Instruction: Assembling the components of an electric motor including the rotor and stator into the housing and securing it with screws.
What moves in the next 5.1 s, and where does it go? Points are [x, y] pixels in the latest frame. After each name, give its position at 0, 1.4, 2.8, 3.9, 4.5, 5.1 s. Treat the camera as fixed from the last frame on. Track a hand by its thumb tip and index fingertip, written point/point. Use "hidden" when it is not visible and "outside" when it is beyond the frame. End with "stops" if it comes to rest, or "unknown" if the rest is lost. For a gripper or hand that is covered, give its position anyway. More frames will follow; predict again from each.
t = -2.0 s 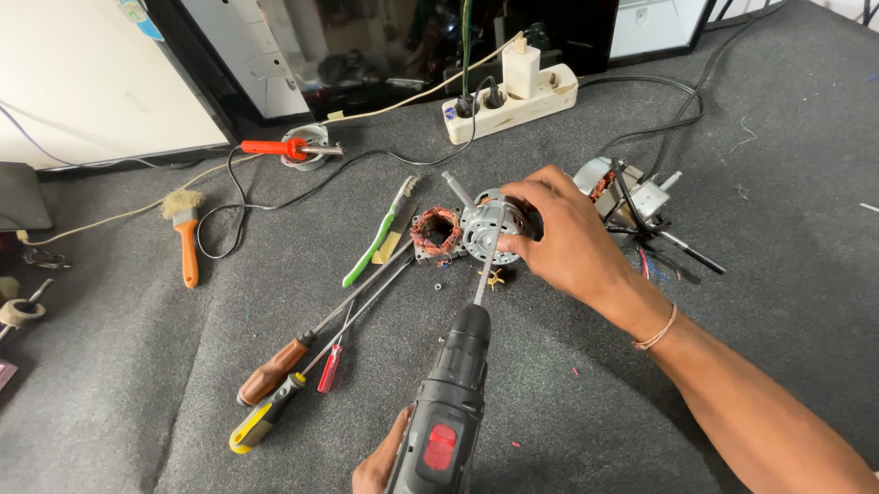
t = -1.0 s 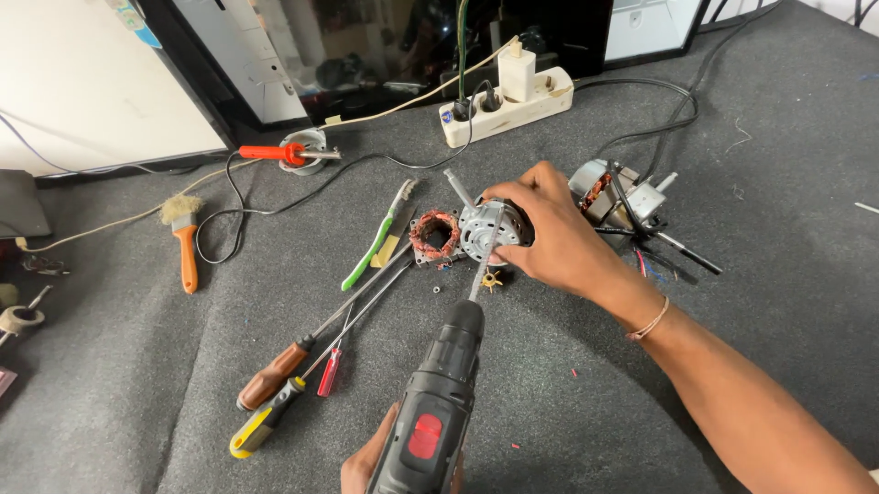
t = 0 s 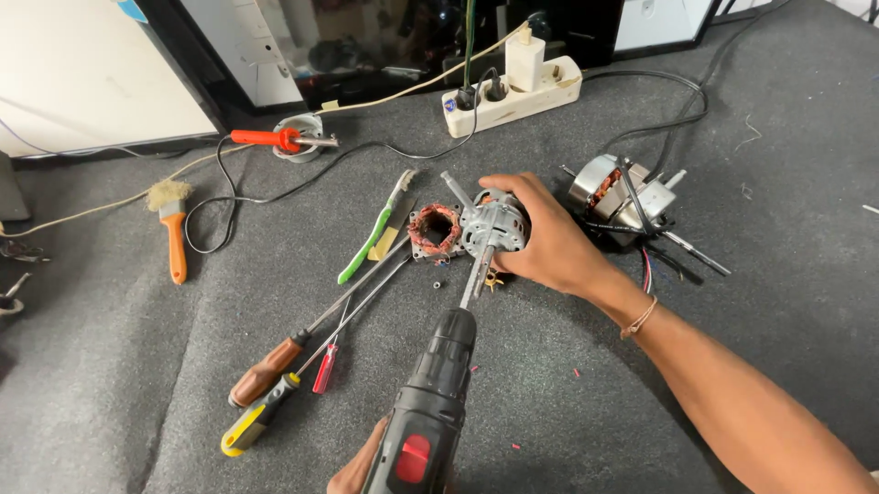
black cordless drill: [427, 412] [439, 412] [375, 416] [368, 401] [364, 408] [364, 408]
silver electric motor with vented housing: [494, 228] [497, 224] [517, 244] [529, 243] stops
small silver screw: hidden [462, 318] [462, 318] [462, 318] [462, 318] [469, 290]
left hand: [411, 462]/[396, 415] [424, 471]/[414, 419] [409, 447]/[403, 408] [329, 452]/[329, 351] [443, 310]/[461, 305] [452, 334]/[461, 331]
right hand: [496, 262]/[485, 185] [486, 258]/[484, 194] [557, 281]/[516, 216] [530, 266]/[514, 212] [541, 270]/[524, 215] [555, 268]/[527, 213]

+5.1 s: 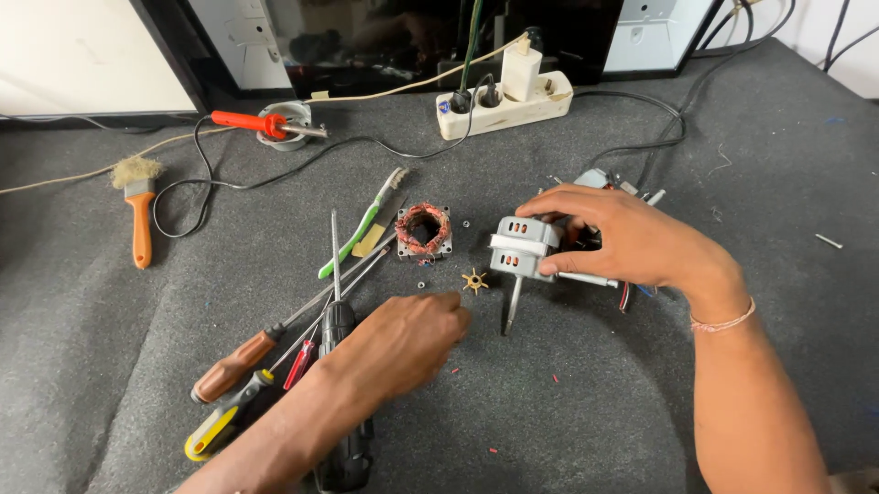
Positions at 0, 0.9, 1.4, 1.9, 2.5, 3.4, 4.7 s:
silver electric motor with vented housing: [525, 247] [514, 235] [512, 233] [508, 229] [524, 230] [566, 156] [499, 224]
small silver screw: [460, 291] [477, 244] hidden hidden [464, 216] stops
left hand: [440, 334]/[448, 332] [485, 251]/[493, 236] [479, 242]/[485, 227] [471, 236]/[476, 225] [460, 224]/[466, 215] [448, 213]/[451, 201] [451, 217]/[457, 205]
right hand: [548, 272]/[522, 217] [533, 237]/[516, 211] [525, 240]/[511, 206] [531, 241]/[515, 205] [525, 272]/[531, 211] [605, 166]/[568, 129] [506, 264]/[500, 199]

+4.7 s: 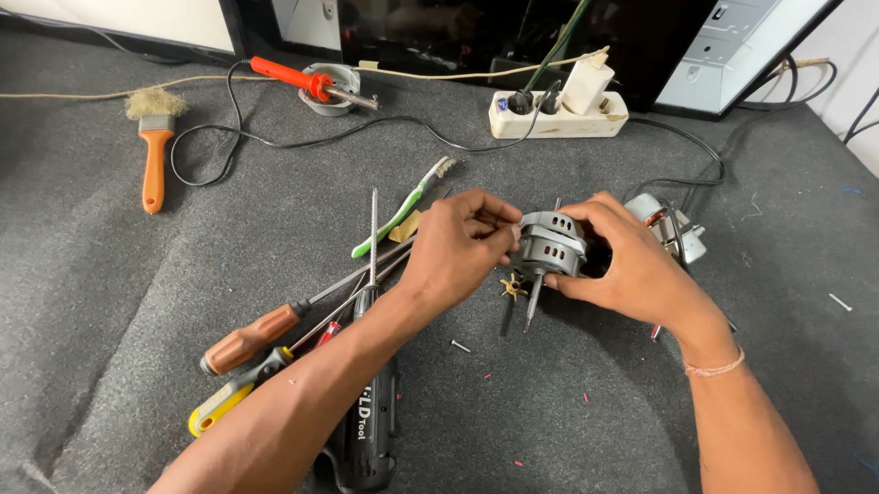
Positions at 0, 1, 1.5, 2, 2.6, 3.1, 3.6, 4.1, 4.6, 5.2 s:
silver electric motor with vented housing: [552, 246] [570, 257] [567, 257] [567, 257] [562, 264] [565, 264] [568, 267] [568, 262] [571, 262] [573, 269]
left hand: [511, 231]/[517, 219] [539, 260]/[543, 249] [541, 256]/[539, 239] [534, 256]/[541, 235] [538, 261]/[539, 249] [544, 266]/[545, 248] [555, 274]/[544, 256] [451, 305]/[452, 281] [448, 265]/[448, 265] [529, 264]/[529, 260]
right hand: [553, 289]/[558, 221] [568, 305]/[578, 230] [562, 305]/[582, 239] [560, 304]/[576, 233] [567, 308]/[575, 236] [563, 313]/[569, 230] [556, 298]/[561, 236] [563, 285]/[566, 228] [562, 287]/[565, 228] [561, 302]/[564, 237]

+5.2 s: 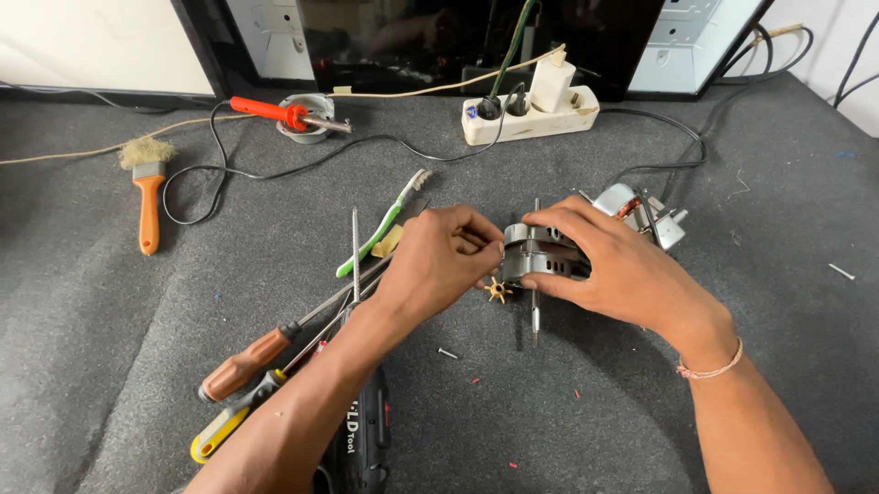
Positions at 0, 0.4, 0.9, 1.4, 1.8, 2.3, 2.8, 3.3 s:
small metal nut: [500, 247] [520, 233] hidden hidden hidden hidden hidden hidden
left hand: [496, 255]/[496, 251] [507, 244]/[517, 234] [506, 251]/[519, 243] [500, 255]/[516, 248] [506, 254]/[505, 255] [507, 253]/[514, 251] [488, 263]/[503, 253] [466, 252]/[477, 248]
right hand: [532, 289]/[528, 226] [528, 286]/[531, 226] [533, 280]/[530, 241] [528, 286]/[528, 237] [528, 285]/[527, 237] [525, 285]/[524, 239] [523, 282]/[527, 256] [523, 278]/[517, 248]

